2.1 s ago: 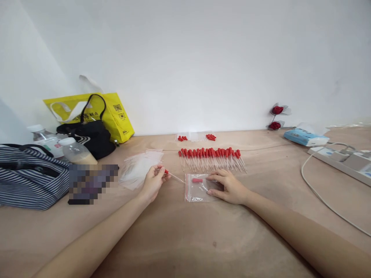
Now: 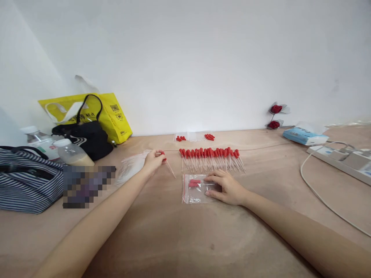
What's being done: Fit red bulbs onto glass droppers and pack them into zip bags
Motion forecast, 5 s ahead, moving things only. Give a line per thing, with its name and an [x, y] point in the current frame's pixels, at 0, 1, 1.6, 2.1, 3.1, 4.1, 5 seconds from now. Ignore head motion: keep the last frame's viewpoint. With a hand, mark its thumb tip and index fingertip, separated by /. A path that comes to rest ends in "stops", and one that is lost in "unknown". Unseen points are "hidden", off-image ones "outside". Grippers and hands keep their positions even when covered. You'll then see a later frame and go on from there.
glass dropper with red bulb: [169, 165] [200, 192] [200, 189] [200, 189] [200, 189] hidden hidden
glass dropper with red bulb: hidden hidden [182, 159] [182, 158] [173, 180] [203, 193] [203, 191]
left hand: [167, 157]/[166, 153] [191, 195]/[192, 196] [180, 163]/[177, 164] [181, 146]/[180, 147] [167, 172]/[165, 171] [192, 195]/[189, 196] [184, 142]/[184, 142]

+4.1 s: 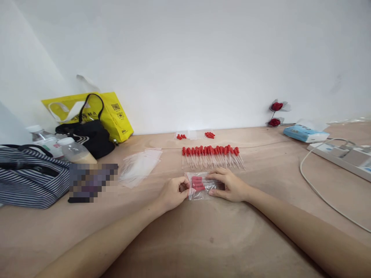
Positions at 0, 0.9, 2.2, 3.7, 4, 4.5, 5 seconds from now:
glass dropper with red bulb: [183, 158] [182, 157] [173, 180] [189, 192] [185, 189] [191, 188] [201, 190]
left hand: [192, 191]/[190, 192] [185, 140]/[184, 140] [161, 170]/[161, 170] [179, 194]/[174, 191] [176, 191]/[170, 190] [183, 192]/[181, 186] [195, 190]/[189, 189]

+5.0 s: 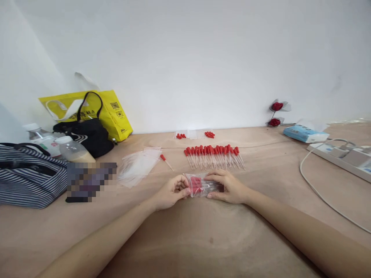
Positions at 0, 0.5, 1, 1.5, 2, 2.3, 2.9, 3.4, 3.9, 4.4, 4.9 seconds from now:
clear zip bag: [202, 185] [201, 186] [203, 190] [202, 186] [199, 184] [192, 184] [168, 161] [177, 157] stops
glass dropper with red bulb: [167, 162] [167, 162] [167, 162] [167, 162] [167, 162] [167, 162] hidden hidden [166, 156] [162, 150] [207, 180]
left hand: [194, 190]/[188, 189] [191, 193]/[190, 197] [196, 203]/[193, 201] [193, 197]/[192, 195] [188, 182]/[183, 189] [181, 184]/[173, 183] [165, 143]/[165, 143] [164, 148]/[164, 145] [166, 148]/[164, 148] [168, 148]/[166, 145] [188, 168]/[185, 165]
right hand: [209, 199]/[203, 181] [211, 201]/[204, 180] [212, 202]/[204, 181] [212, 202]/[204, 190] [210, 200]/[204, 188] [210, 201]/[204, 189] [210, 200]/[205, 190] [210, 201]/[204, 190] [210, 201]/[204, 190] [208, 197]/[203, 189] [208, 183]/[200, 178]

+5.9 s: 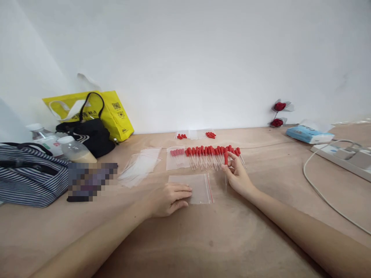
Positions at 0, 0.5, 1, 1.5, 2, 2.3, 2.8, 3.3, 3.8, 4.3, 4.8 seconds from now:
glass dropper with red bulb: [226, 168] [225, 168] [202, 182] [206, 179] [192, 191] [189, 189] [189, 189] [189, 189] [189, 189] [189, 189] hidden
glass dropper with red bulb: hidden hidden hidden hidden hidden hidden [192, 158] [217, 166] [220, 170] [220, 171] [196, 185]
left hand: [187, 203]/[195, 196] [196, 202]/[197, 183] [194, 193]/[196, 183] [188, 197]/[191, 184] [189, 197]/[195, 188] [186, 199]/[192, 187] [181, 199]/[187, 186] [183, 197]/[188, 184] [188, 200]/[191, 182] stops
right hand: [223, 165]/[226, 153] [226, 162]/[233, 153] [209, 182]/[207, 179] [213, 179]/[211, 178] [204, 190]/[205, 191] [207, 166]/[208, 169] [191, 158]/[192, 153] [215, 162]/[222, 147] [224, 164]/[228, 161] [224, 166]/[226, 163] [207, 185]/[201, 188]

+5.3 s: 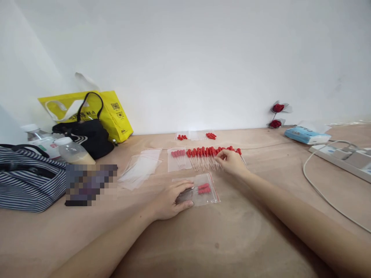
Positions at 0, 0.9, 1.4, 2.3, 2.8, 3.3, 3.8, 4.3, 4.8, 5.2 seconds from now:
glass dropper with red bulb: hidden [227, 172] [204, 182] [198, 186] [199, 185] [199, 185] [199, 185] hidden hidden hidden
glass dropper with red bulb: hidden hidden hidden hidden [243, 160] [238, 155] [224, 170] [213, 172] [215, 172] [204, 180]
right hand: [217, 159]/[216, 160] [237, 156]/[237, 162] [212, 177]/[211, 175] [209, 182]/[210, 186] [231, 146]/[235, 147] [240, 139]/[241, 146] [232, 159]/[234, 164] [221, 163]/[223, 167] [222, 165]/[225, 167] [211, 174]/[214, 173]

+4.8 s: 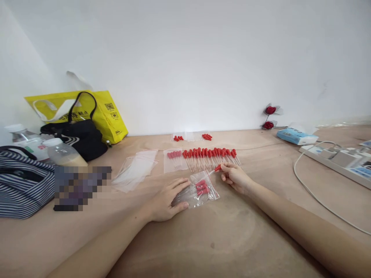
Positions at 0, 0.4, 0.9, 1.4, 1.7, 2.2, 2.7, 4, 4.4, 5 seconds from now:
glass dropper with red bulb: [211, 173] [200, 181] [197, 186] [195, 183] [195, 182] [195, 182] [195, 182] hidden hidden hidden
glass dropper with red bulb: hidden hidden hidden hidden hidden [226, 158] [226, 166] [208, 192] [201, 195] [197, 197]
right hand: [218, 166]/[221, 168] [207, 175]/[210, 174] [202, 182]/[201, 187] [205, 181]/[203, 186] [220, 163]/[221, 166] [221, 153]/[223, 152] [228, 152]/[227, 150] [218, 187]/[215, 187] [212, 194]/[213, 190] [212, 194]/[216, 195]

